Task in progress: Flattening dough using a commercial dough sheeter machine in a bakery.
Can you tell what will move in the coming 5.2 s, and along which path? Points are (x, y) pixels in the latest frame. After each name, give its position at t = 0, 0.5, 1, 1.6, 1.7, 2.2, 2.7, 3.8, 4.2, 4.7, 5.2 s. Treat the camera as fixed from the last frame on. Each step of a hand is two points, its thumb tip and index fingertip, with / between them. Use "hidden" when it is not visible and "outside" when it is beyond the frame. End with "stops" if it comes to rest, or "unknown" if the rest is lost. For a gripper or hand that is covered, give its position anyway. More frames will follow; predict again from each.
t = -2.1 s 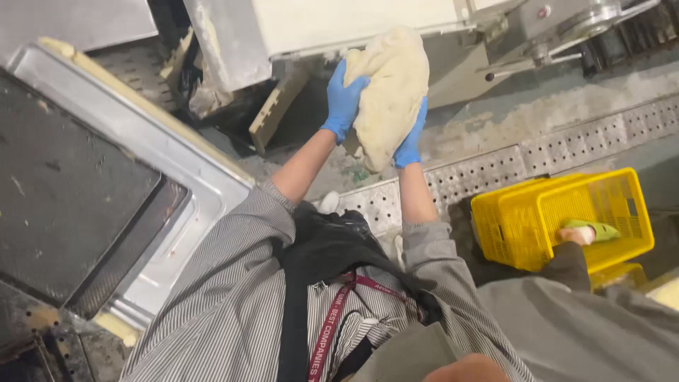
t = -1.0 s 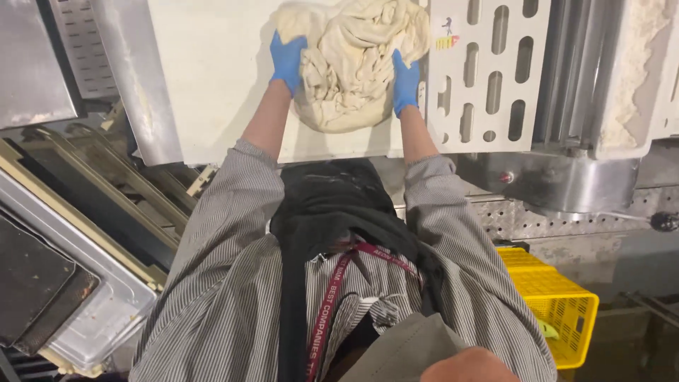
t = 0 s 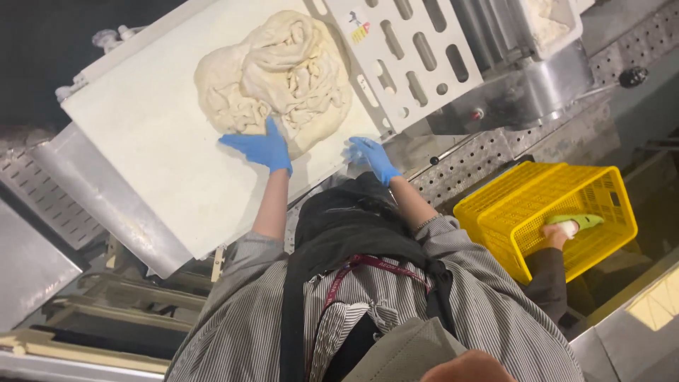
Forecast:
pale dough: (276, 83) (336, 178) stops
metal thickness lever with large black knob: (615, 85) (615, 85) (568, 101) (491, 198) (480, 192) (448, 212) stops
direction control bar with small ball ends: (465, 141) (465, 141) (465, 141) (465, 141) (465, 141) (470, 179) (451, 179) (445, 176) (448, 178) (447, 177) (455, 169)
left hand: (268, 116)/(223, 132) (397, 108)/(375, 97) (354, 121)/(347, 127) (363, 134)/(357, 146) (357, 137)/(351, 150) (315, 151)/(308, 166) (305, 151)/(301, 167) (308, 151)/(296, 152) (302, 149)/(297, 159) (305, 149)/(303, 163) (317, 146)/(298, 147)
right hand: (357, 142)/(349, 138) (509, 152)/(508, 140) (625, 66)/(605, 70) (473, 212)/(469, 205) (492, 204)/(487, 199) (503, 168)/(500, 152) (493, 162)/(491, 136) (483, 155)/(485, 130) (482, 153)/(485, 129) stops

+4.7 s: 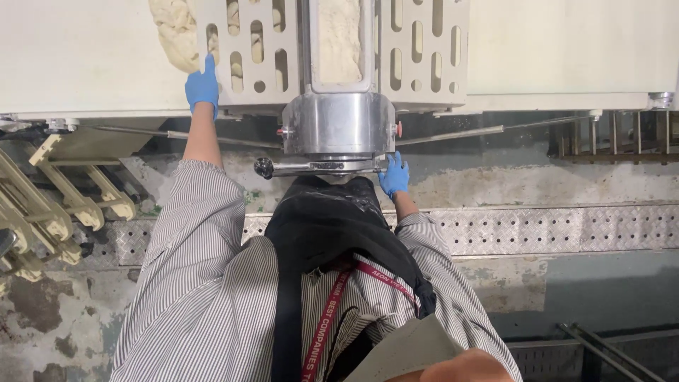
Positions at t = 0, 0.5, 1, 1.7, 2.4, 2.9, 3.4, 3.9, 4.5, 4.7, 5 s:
metal thickness lever with large black knob: (283, 168) (283, 168) (286, 155) (367, 173) (360, 160) (354, 162) (358, 163) (390, 174) (383, 171) stops
direction control bar with small ball ends: (334, 172) (342, 164) (332, 162) (368, 173) (388, 161) (388, 161) (388, 161) (351, 171) stops
left hand: (211, 57)/(209, 76) (227, 66)/(211, 58) (248, 130)/(259, 143) (319, 154)/(329, 170) (368, 162)/(386, 134) (364, 158)/(388, 137) (378, 162)/(393, 132) (396, 175)/(409, 151) (389, 158)/(401, 149) stops
right hand: (378, 174)/(389, 154) (380, 169)/(390, 150) (375, 167)/(386, 147) (397, 178)/(400, 170) (466, 81)/(471, 76) unknown

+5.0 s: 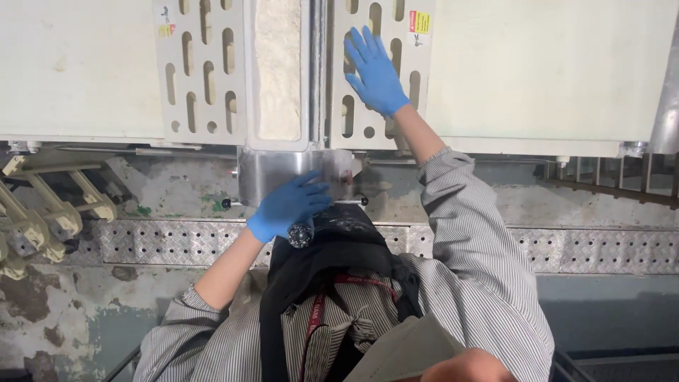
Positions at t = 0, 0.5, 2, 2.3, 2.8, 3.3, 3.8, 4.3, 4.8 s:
metal thickness lever with large black knob: (300, 233) (305, 220) (318, 219) (318, 218) (321, 222) (323, 211) (323, 206) (325, 209) (319, 199)
direction control bar with small ball ends: (295, 202) (295, 202) (295, 202) (295, 202) (295, 202) (295, 202) (289, 202) (281, 212) (298, 230)
right hand: (346, 74)/(350, 33) (350, 173)/(358, 149) (373, 151)/(373, 159) (320, 113)/(323, 77) (382, 71)/(411, 48) (359, 174)/(371, 171) (347, 190)/(354, 193) (342, 203)/(347, 195) (389, 202)/(388, 198)

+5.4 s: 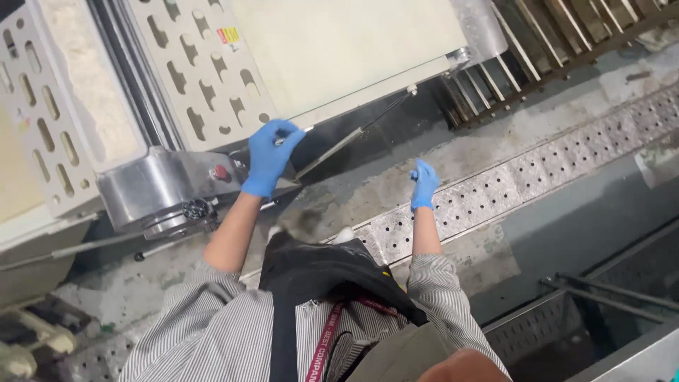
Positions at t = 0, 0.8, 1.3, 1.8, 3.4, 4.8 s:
pale dough: (19, 164) (19, 164) (19, 164) (19, 164) (326, 91) (392, 75)
left hand: (293, 128)/(294, 132) (314, 74)/(327, 63) (288, 120)/(254, 115) (297, 163)/(297, 163) (264, 157)/(261, 163) (401, 36)/(406, 16)
right hand: (421, 159)/(419, 166) (372, 69)/(376, 52) (360, 62)/(371, 31) (332, 69)/(339, 49) (396, 80)/(410, 56) (430, 94)/(438, 92)

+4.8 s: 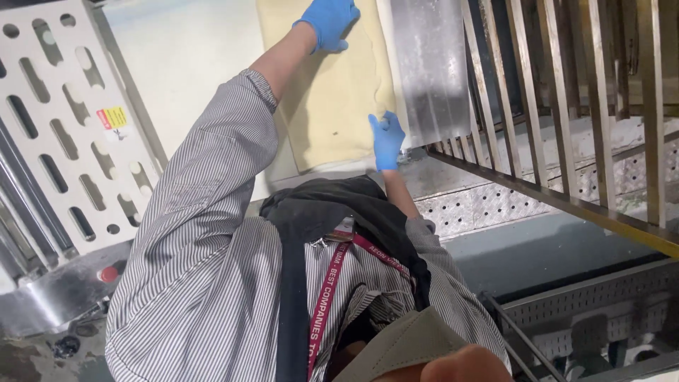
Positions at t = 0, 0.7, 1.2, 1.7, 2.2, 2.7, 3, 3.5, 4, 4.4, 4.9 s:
pale dough: (334, 85) (285, 98) (127, 102) (122, 119) (98, 132) (95, 138) (119, 135) (148, 175) stops
metal thickness lever with large black knob: (67, 346) (67, 346) (67, 346) (67, 346) (67, 346) outside outside outside (56, 290) (56, 290) (45, 299)
direction control bar with small ball ends: (90, 288) (90, 288) (90, 288) (90, 288) (90, 288) (90, 288) (90, 288) (90, 288) (157, 262) (165, 251) (132, 281)
left hand: (345, 42)/(354, 17) (299, 61)/(308, 41) unknown
right hand: (371, 118)/(381, 114) (335, 125)/(351, 106) (256, 102)/(233, 97) (258, 146)/(244, 125) (215, 129)/(206, 113) (181, 141)/(175, 106) (193, 136)/(189, 100) (206, 180)/(208, 159) (213, 179)/(221, 165) (231, 159)/(234, 147) (227, 165)/(234, 152)

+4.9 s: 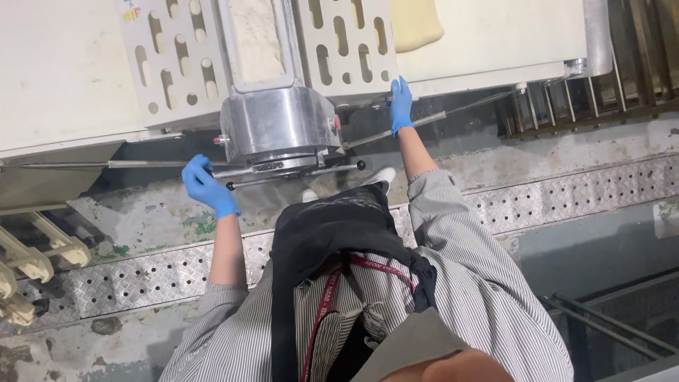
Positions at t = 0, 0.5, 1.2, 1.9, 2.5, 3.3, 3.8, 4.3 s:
metal thickness lever with large black knob: (217, 172) (224, 174) (216, 167) (285, 153) (289, 159) (296, 156) (322, 153) (324, 151)
left hand: (191, 166)/(201, 160) (201, 153)/(214, 165) (194, 153)/(209, 159) (310, 157)/(318, 134) (314, 153)/(326, 134) (321, 157)/(328, 133) (335, 148)/(333, 135) (331, 153)/(330, 145)
right hand: (395, 79)/(396, 73) (392, 76)/(399, 71) (342, 156)/(348, 161) (339, 179)/(338, 149) (340, 179)/(339, 151) (342, 179)/(340, 152) (341, 168)/(350, 162) (352, 153)/(348, 152)

